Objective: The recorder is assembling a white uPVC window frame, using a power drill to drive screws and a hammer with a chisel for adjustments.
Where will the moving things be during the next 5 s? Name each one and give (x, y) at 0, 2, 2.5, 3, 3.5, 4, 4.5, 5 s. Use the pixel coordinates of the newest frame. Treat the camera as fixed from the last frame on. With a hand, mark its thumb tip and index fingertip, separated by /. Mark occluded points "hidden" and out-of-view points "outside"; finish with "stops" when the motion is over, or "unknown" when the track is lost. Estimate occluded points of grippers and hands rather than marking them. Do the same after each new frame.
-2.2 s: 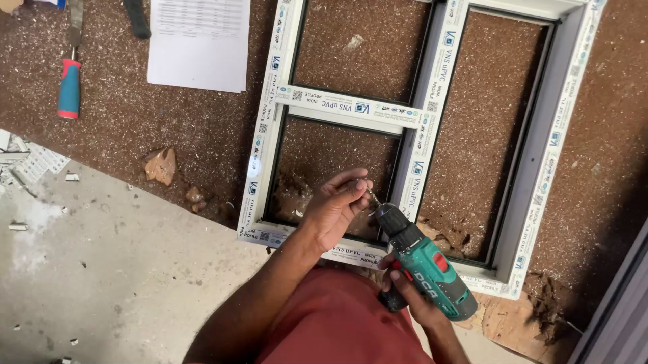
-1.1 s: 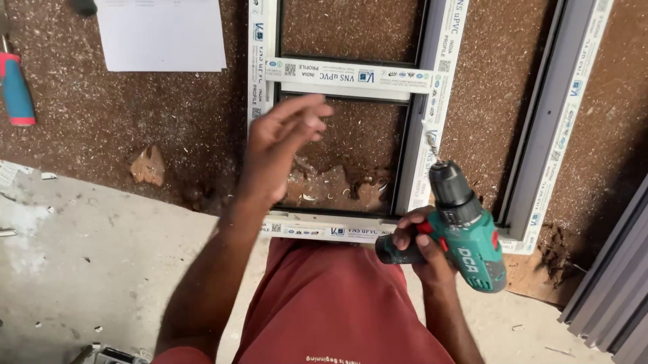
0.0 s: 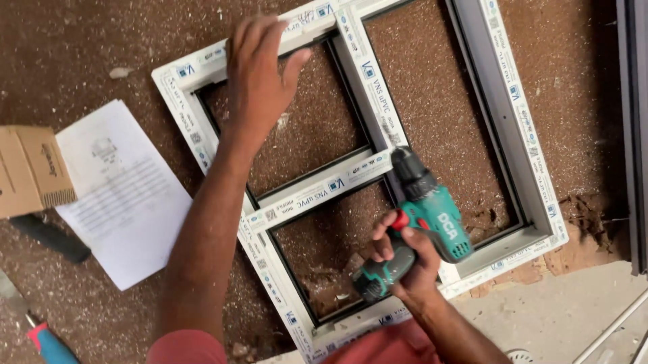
teal cordless drill: (423, 220) (341, 118) (333, 112) (322, 124) (324, 120) (327, 114) (323, 112) (318, 115)
white uPVC window frame: (364, 167) hidden hidden (365, 154) (368, 144) stops
right hand: (407, 231)/(389, 223) (321, 121)/(305, 119) (316, 116)/(301, 114) (305, 130)/(291, 127) (306, 126)/(296, 123) (309, 118)/(297, 116) (306, 115)/(292, 113) (293, 114)/(286, 117)

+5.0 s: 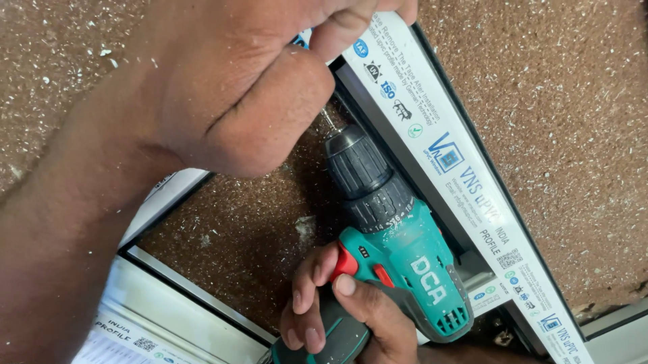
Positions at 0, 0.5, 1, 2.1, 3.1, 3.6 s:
teal cordless drill: (397, 265) (391, 260) (387, 256) (377, 260) (365, 234) (370, 338)
white uPVC window frame: (481, 238) (461, 231) (447, 234) (433, 243) (445, 240) hidden
left hand: (282, 27)/(324, 49) (259, 48)/(309, 70) (283, 37)/(298, 70) (254, 35)/(272, 63) (239, 36)/(282, 51) unknown
right hand: (345, 280)/(327, 265) (336, 274)/(329, 269) (334, 275)/(328, 269) (321, 278)/(318, 266) (319, 249)/(308, 250) outside/(282, 337)

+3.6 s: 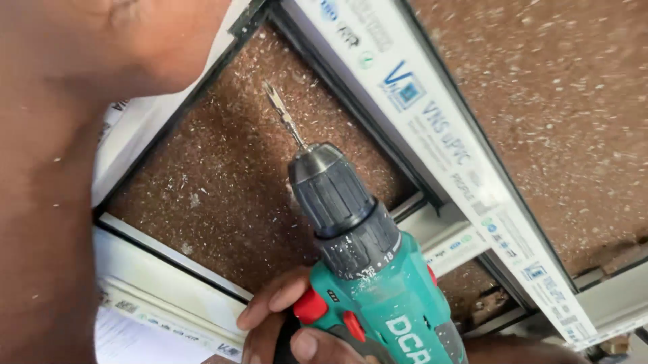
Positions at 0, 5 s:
teal cordless drill: (375, 293) (425, 212)
right hand: (301, 328)/(288, 294) (336, 238)/(347, 198)

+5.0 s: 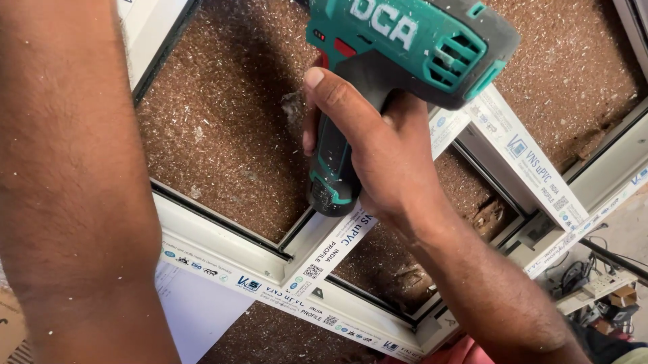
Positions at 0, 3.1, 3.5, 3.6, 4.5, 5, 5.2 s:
teal cordless drill: (380, 56) hidden hidden hidden (610, 98) (634, 54) outside
white uPVC window frame: hidden (428, 107) (422, 117) (421, 118) (410, 136) (405, 133) (402, 140)

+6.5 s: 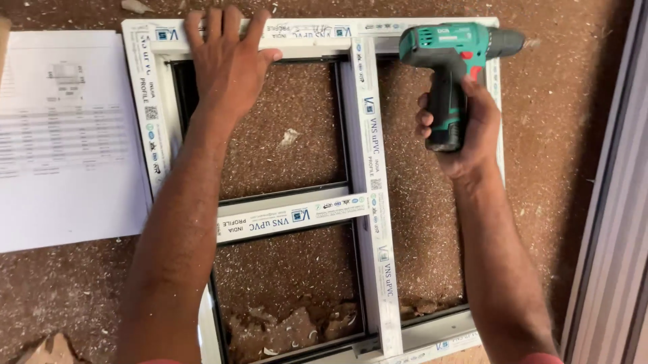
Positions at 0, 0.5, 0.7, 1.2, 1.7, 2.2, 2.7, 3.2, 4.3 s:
teal cordless drill: (454, 61) (442, 70) (416, 75) (470, 120) (467, 71) (474, 70) (511, 233) (572, 362) (587, 291)
white uPVC window frame: (339, 202) (338, 201) (333, 201) (350, 214) (363, 219) (380, 224) (380, 224) (372, 220) (411, 270)
left hand: (278, 55)/(261, 14) (271, 46)/(261, 13) (267, 46)/(262, 19) (301, 59)/(299, 30) (336, 67)/(341, 42) (360, 164)/(367, 120) (325, 327)/(325, 296) (258, 337)/(257, 302) outside
right hand: (461, 80)/(433, 75) (437, 80)/(417, 90) (423, 85)/(408, 94) (450, 152)/(451, 140) (457, 98)/(481, 74) (453, 100)/(485, 76) (451, 256)/(457, 226) outside/(523, 348) outside/(565, 359)

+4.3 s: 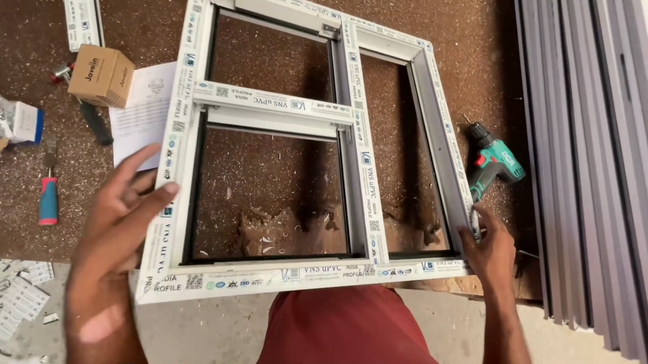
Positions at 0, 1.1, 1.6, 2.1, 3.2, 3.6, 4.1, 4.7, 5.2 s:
white uPVC window frame: (324, 136) (281, 126) (285, 132) (291, 99) (331, 156) (328, 159) (319, 147) (319, 160) (320, 162)
left hand: (175, 194)/(157, 147) (214, 106)/(218, 86) (150, 207)/(149, 175) unknown
right hand: (460, 227)/(476, 205) (338, 236)/(342, 210) (449, 86)/(448, 43) (418, 77)/(387, 34) (395, 130)/(368, 130) (377, 169)/(370, 168) (348, 276)/(354, 251) (327, 272)/(326, 245) (341, 277)/(333, 248)

